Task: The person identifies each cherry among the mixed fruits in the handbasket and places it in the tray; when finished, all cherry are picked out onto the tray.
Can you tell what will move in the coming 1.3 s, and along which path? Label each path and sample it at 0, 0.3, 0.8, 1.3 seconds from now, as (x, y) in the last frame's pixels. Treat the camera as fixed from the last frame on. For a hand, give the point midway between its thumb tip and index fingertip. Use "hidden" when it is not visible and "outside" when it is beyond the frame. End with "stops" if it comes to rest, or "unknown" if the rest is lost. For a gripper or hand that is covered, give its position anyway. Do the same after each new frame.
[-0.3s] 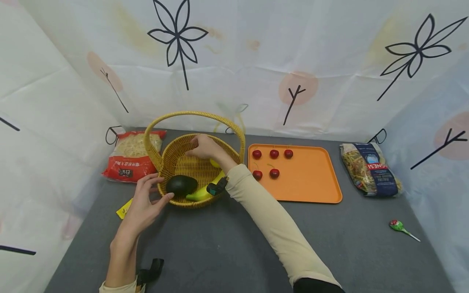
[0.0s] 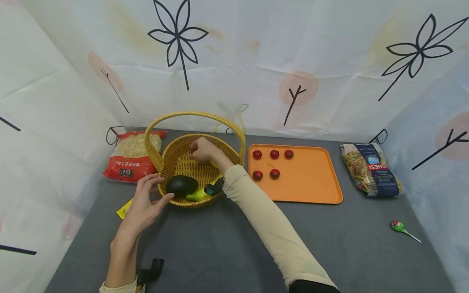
red cherry: hidden (191, 153) (190, 156) (227, 171)
right hand: (187, 151) (186, 154) (186, 159) (223, 175)

